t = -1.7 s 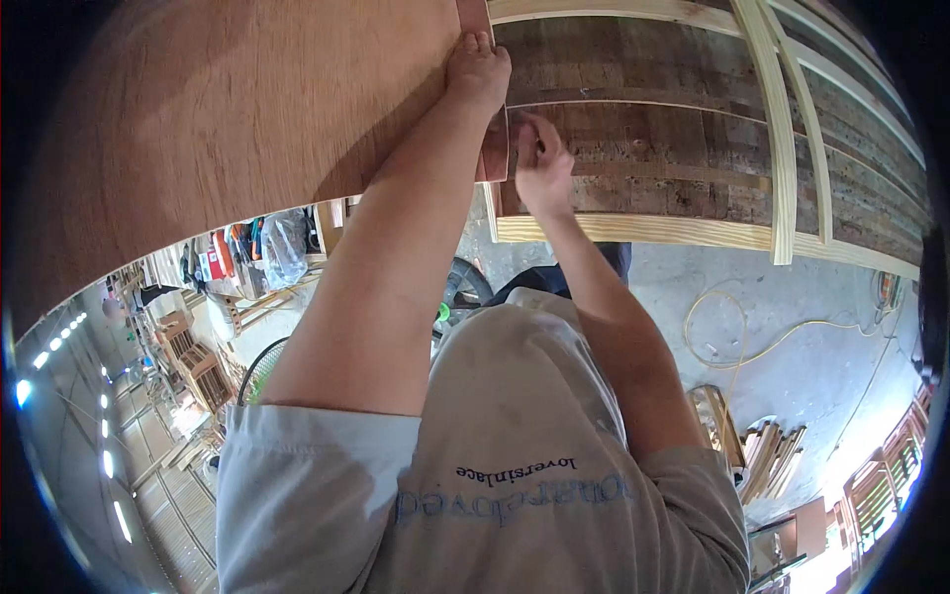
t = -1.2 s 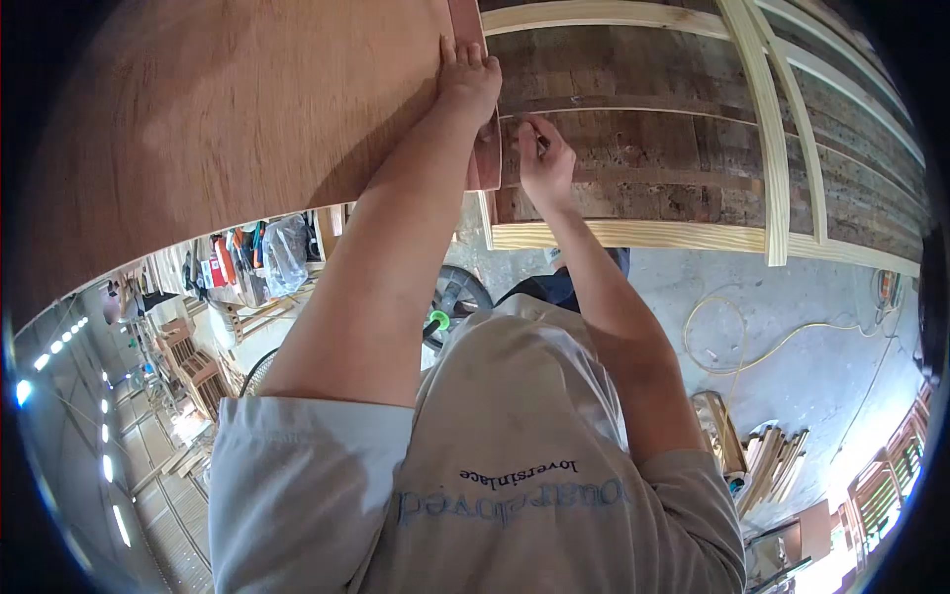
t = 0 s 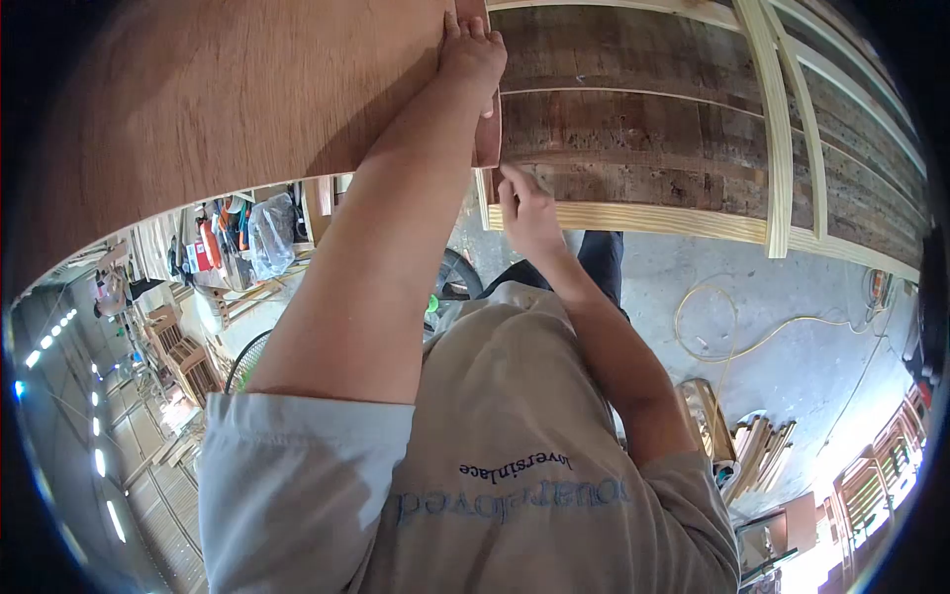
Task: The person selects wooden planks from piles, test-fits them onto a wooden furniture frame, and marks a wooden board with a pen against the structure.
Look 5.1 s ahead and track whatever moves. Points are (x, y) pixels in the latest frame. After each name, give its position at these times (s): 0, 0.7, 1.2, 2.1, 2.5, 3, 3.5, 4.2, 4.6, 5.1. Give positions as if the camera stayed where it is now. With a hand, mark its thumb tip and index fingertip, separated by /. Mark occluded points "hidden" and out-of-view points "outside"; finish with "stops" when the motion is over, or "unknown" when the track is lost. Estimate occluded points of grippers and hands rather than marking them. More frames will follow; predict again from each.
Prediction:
reddish-brown plywood strip: (481, 52) (484, 53) (480, 55) (588, 59) (882, 214) hidden hidden hidden hidden hidden
dark pen: (515, 195) hidden hidden (768, 417) (833, 405) (883, 391) (913, 378) hidden hidden hidden
left hand: (476, 104)/(495, 27) (477, 107)/(492, 38) (477, 105)/(496, 26) (611, 77)/(579, 43) (897, 221)/(877, 194) unknown
right hand: (508, 186)/(508, 172) (505, 188)/(505, 170) (501, 194)/(503, 185) (774, 406)/(768, 400) (839, 389)/(830, 387) (882, 395)/(876, 392) (916, 372)/(912, 370) unknown

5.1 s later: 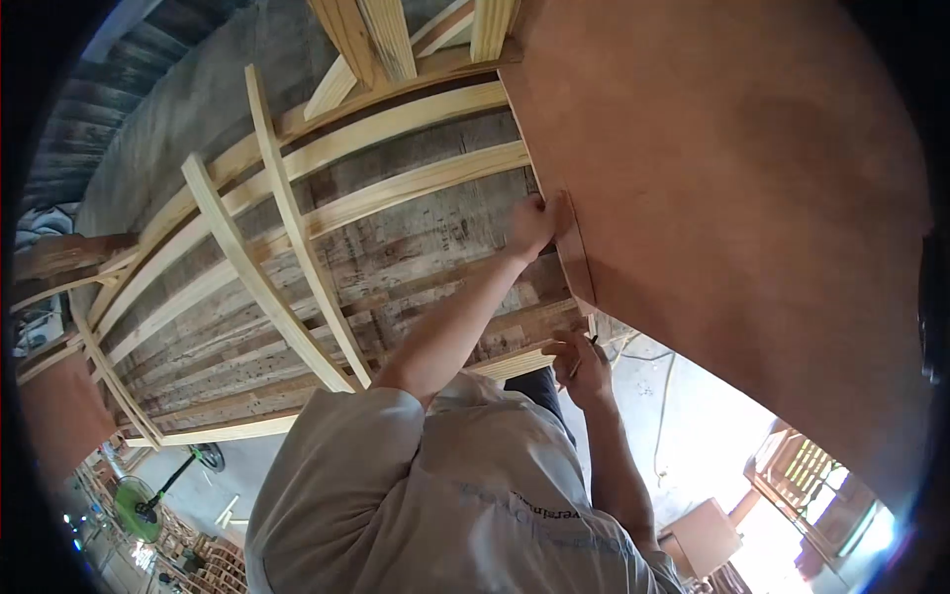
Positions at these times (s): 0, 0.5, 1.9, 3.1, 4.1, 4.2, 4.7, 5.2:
dark pen: (597, 349) (531, 86) (530, 159) (582, 316) (581, 319) (586, 316) (586, 315) (577, 303)
left hand: (561, 195)/(553, 214) (559, 193)/(554, 209) (570, 211)/(559, 194) (569, 197)/(566, 193) (561, 195)/(555, 187) (560, 191)/(556, 188) (565, 196)/(561, 197) (563, 194)/(560, 200)
right hand: (583, 327)/(561, 330) (514, 83)/(518, 81) (520, 152)/(521, 147) (576, 308)/(570, 316) (575, 307)/(576, 303) (575, 305)/(573, 303) (578, 307)/(570, 309) (576, 287)/(570, 286)

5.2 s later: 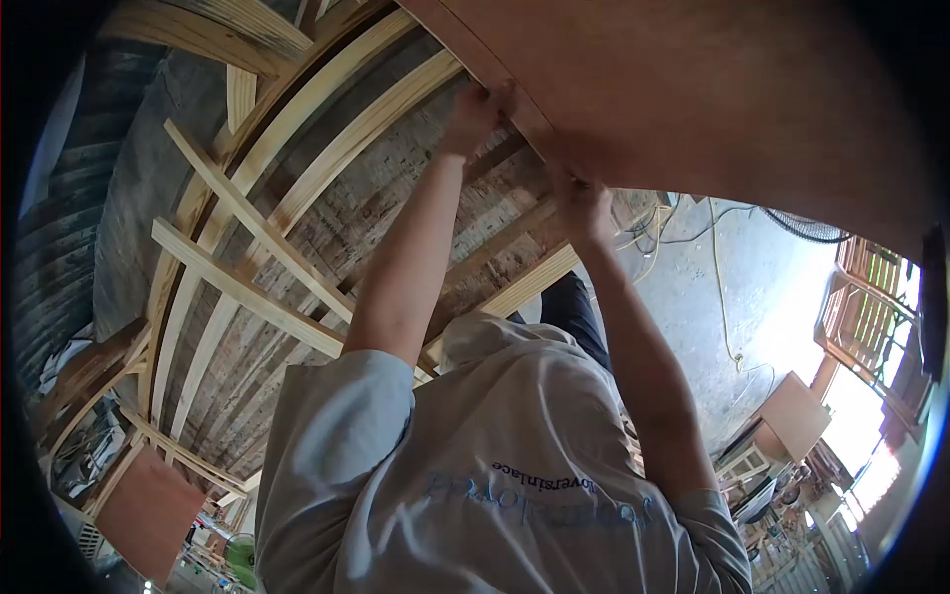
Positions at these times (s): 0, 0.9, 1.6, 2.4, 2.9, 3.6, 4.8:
reddish-brown plywood strip: (502, 89) (503, 87) (501, 92) (503, 94) (495, 100) (433, 462) (505, 503)
dark pen: (576, 190) (536, 167) (594, 242) (593, 233) (656, 294) hidden hidden
left hand: (510, 82)/(511, 91) (510, 83)/(509, 102) (509, 83)/(507, 89) (513, 82)/(508, 90) (486, 84)/(489, 91) (441, 453)/(426, 458) (498, 506)/(506, 507)
right hand: (562, 170)/(557, 173) (533, 155)/(530, 144) (586, 225)/(586, 215) (589, 220)/(588, 209) (649, 279)/(647, 272) (895, 370)/(904, 340) outside

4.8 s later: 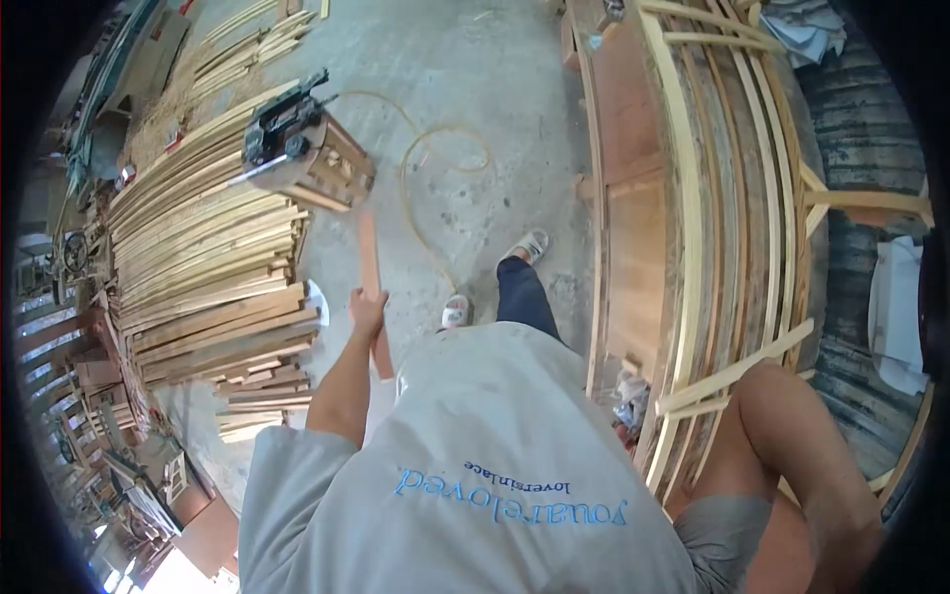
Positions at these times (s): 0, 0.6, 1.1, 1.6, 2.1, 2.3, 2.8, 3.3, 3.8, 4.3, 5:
reddish-brown plywood strip: (373, 294) (426, 152) outside outside outside outside outside outside outside hidden hidden
left hand: (388, 293)/(362, 289) (444, 156)/(417, 153) outside outside outside outside outside unknown

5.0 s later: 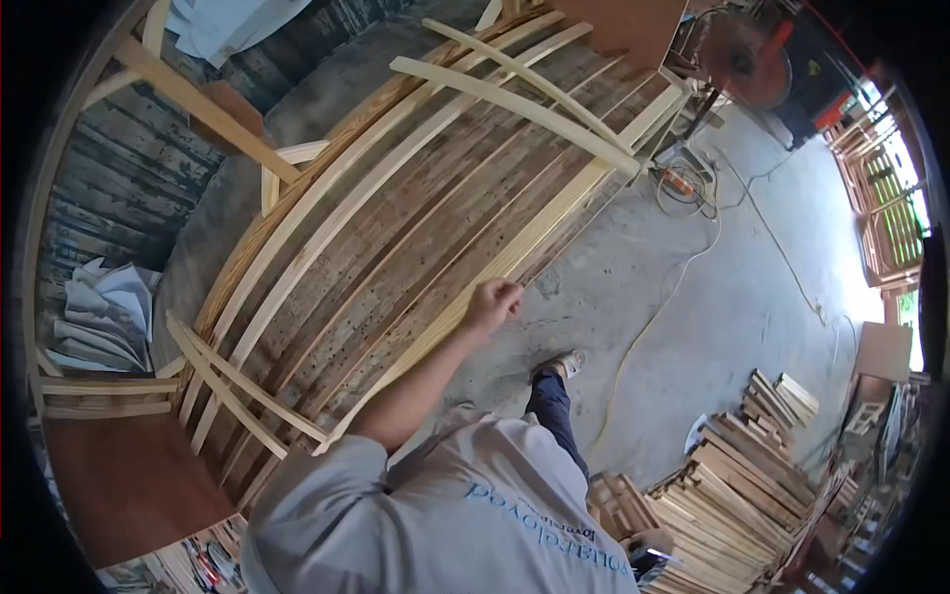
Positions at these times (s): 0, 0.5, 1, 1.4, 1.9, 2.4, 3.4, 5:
wide pale wooden plank: (220, 389) (220, 389) (220, 389) (220, 389) (220, 389) (220, 389) (220, 389) (248, 411)
wide pale wooden plank: (520, 104) (520, 104) (527, 111) outside outside outside outside hidden
left hand: (522, 288)/(521, 299) (510, 139)/(504, 146) (491, 99)/(495, 110) outside/(547, 0) (499, 102)/(508, 108) (508, 112)/(512, 122) (499, 105)/(508, 112) (529, 556)/(534, 545)
right hand: (591, 488)/(587, 491) (711, 322)/(706, 326) (676, 161)/(673, 160) (604, 23)/(597, 18) outside outside outside (242, 423)/(248, 400)

